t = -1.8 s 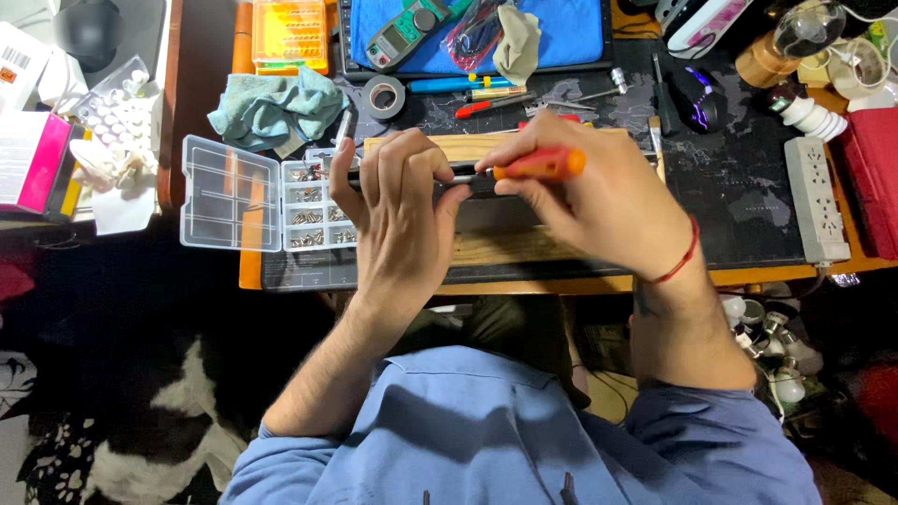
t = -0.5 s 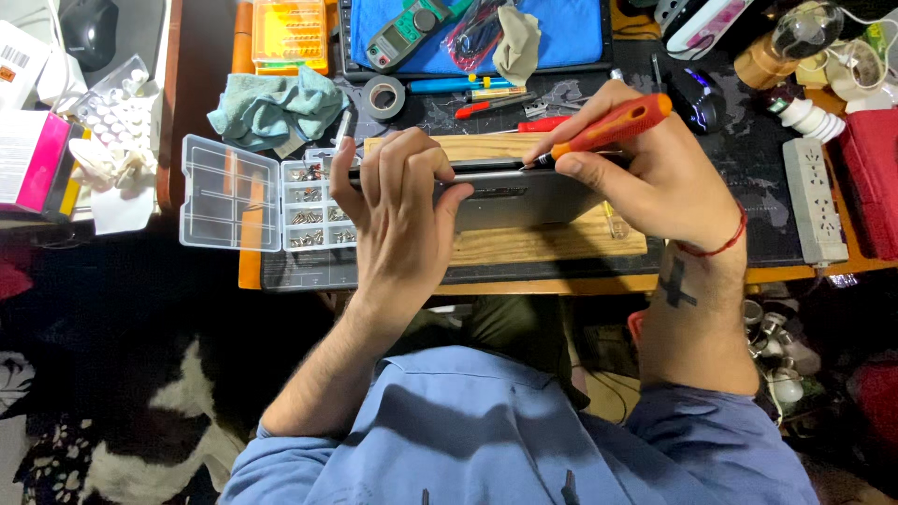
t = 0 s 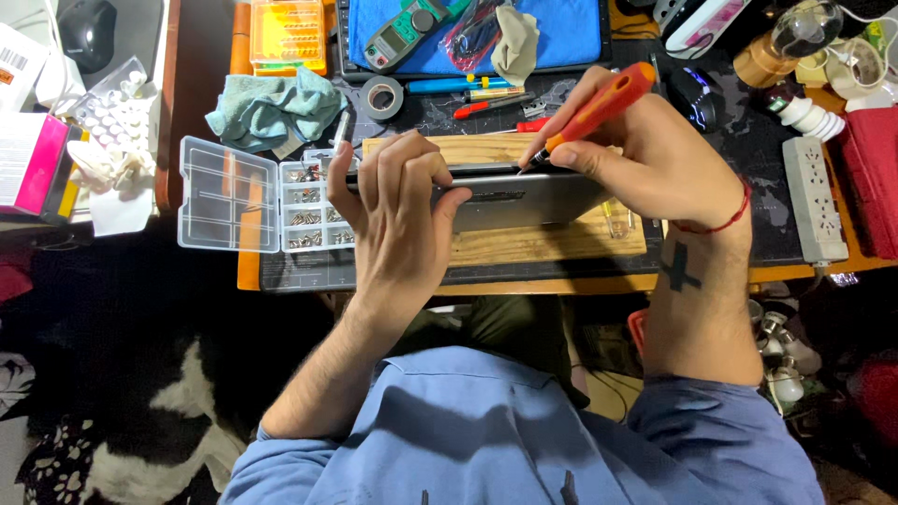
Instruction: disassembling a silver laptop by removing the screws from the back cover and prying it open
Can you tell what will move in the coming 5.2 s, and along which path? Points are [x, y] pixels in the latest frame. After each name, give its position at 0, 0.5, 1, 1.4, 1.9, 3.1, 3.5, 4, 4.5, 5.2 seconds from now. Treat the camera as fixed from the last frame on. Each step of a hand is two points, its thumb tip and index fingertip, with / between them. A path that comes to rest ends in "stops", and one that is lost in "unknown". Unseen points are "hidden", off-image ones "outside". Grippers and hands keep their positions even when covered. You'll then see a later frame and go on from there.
silver laptop: [484, 195] [483, 197] [483, 196] [483, 195] [486, 189] [471, 174] [449, 193] [445, 198] [460, 190] [467, 185]
orange-red handled screwdriver: [589, 116] [576, 116] [570, 121] [579, 127] [662, 143] [580, 152] [543, 145] [546, 152] [572, 188] [576, 190]
left hand: [460, 189]/[438, 186] [459, 190]/[438, 190] [460, 186]/[439, 186] [454, 189]/[438, 185] [424, 176]/[403, 146] [388, 191]/[384, 184] [382, 214]/[373, 194] [377, 215]/[375, 204] [399, 199]/[382, 181] [409, 186]/[358, 172]
right hand: [553, 144]/[546, 139] [539, 147]/[537, 140] [531, 153]/[523, 154] [535, 150]/[524, 155] [615, 158]/[625, 133] [572, 153]/[568, 147] [531, 148]/[527, 145] [528, 157]/[524, 149] [552, 189]/[550, 181] [557, 191]/[556, 184]

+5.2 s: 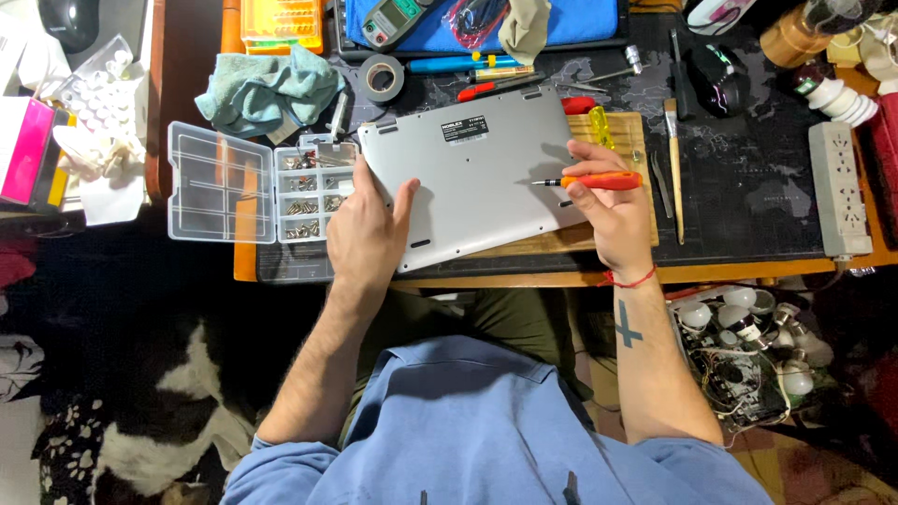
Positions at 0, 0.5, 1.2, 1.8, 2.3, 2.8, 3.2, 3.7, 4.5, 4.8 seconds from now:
orange-red handled screwdriver: [586, 181] [589, 203] [606, 213] [611, 212] [612, 222] [579, 271] [580, 271] [578, 265] [639, 244] [621, 246]
left hand: [408, 175]/[355, 159] [420, 180]/[371, 154] [496, 245]/[503, 223] [495, 245]/[510, 228] [509, 241]/[528, 242] [509, 243]/[518, 234] [500, 242]/[521, 224] [511, 242]/[525, 241] [496, 249]/[522, 229] [501, 235]/[518, 220]
right hand: [566, 182]/[565, 174] [567, 202]/[569, 191] [587, 212]/[585, 199] [590, 213]/[588, 200] [589, 222]/[589, 210] [550, 267]/[555, 255] [549, 261]/[550, 256] [553, 254]/[552, 248] [613, 235]/[615, 230] [595, 239]/[600, 233]

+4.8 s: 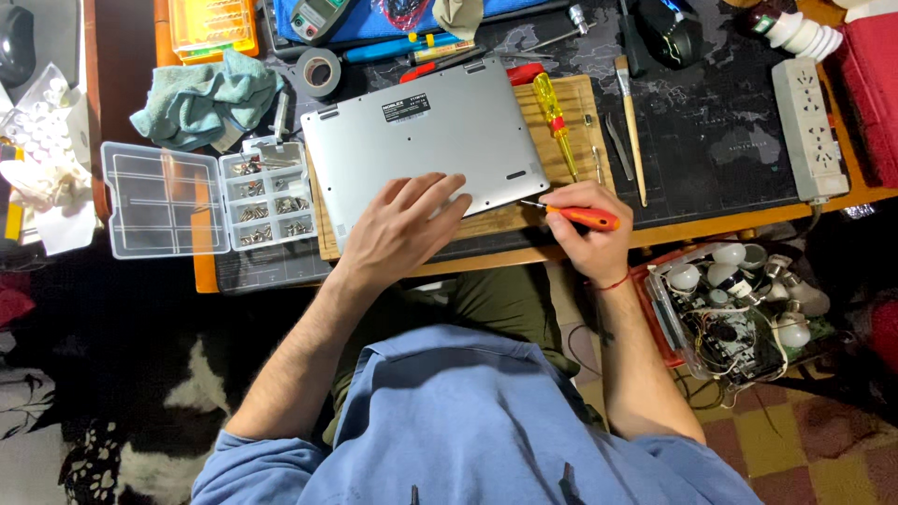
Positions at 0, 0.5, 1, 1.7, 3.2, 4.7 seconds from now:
orange-red handled screwdriver: [572, 215] [569, 214] [593, 204] [527, 124] [554, 120] [562, 85]
left hand: [451, 218]/[463, 201] [450, 216]/[447, 219] [452, 217]/[449, 219] [387, 193]/[372, 168] [457, 229]/[469, 196] [478, 207]/[490, 206]
right hand: [545, 210]/[551, 204] [539, 207]/[542, 204] [560, 201]/[562, 194] [507, 123]/[509, 126] [534, 118]/[535, 99] [539, 87]/[549, 90]

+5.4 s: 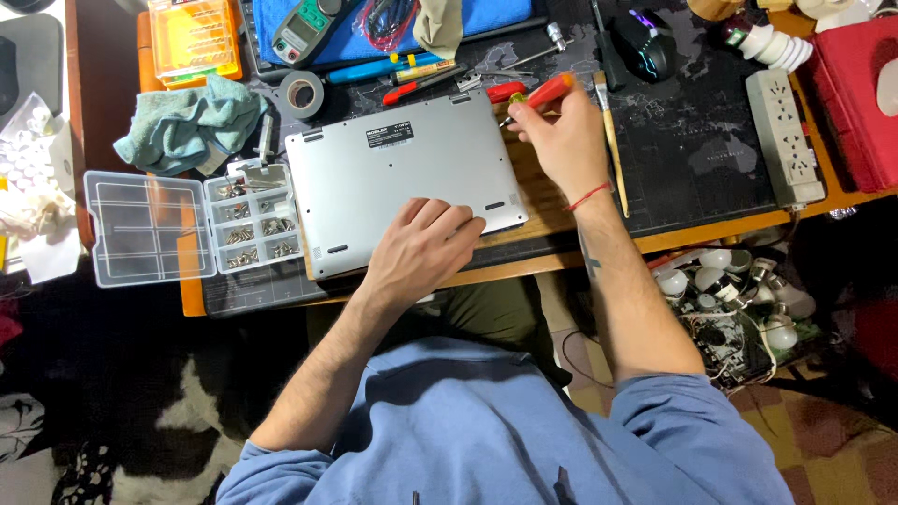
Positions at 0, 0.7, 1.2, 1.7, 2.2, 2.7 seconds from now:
orange-red handled screwdriver: [539, 98] [534, 75] [528, 70] [529, 85] [549, 132] [508, 164]
left hand: [465, 226]/[472, 227] [465, 228]/[471, 227] [466, 225]/[471, 227] [462, 230]/[468, 229] [431, 235]/[431, 227] [427, 227]/[430, 223]
right hand: [511, 104]/[529, 106] [513, 76]/[527, 82] [506, 71]/[526, 73] [510, 86]/[520, 91] [525, 130]/[535, 125] [504, 172]/[515, 156]

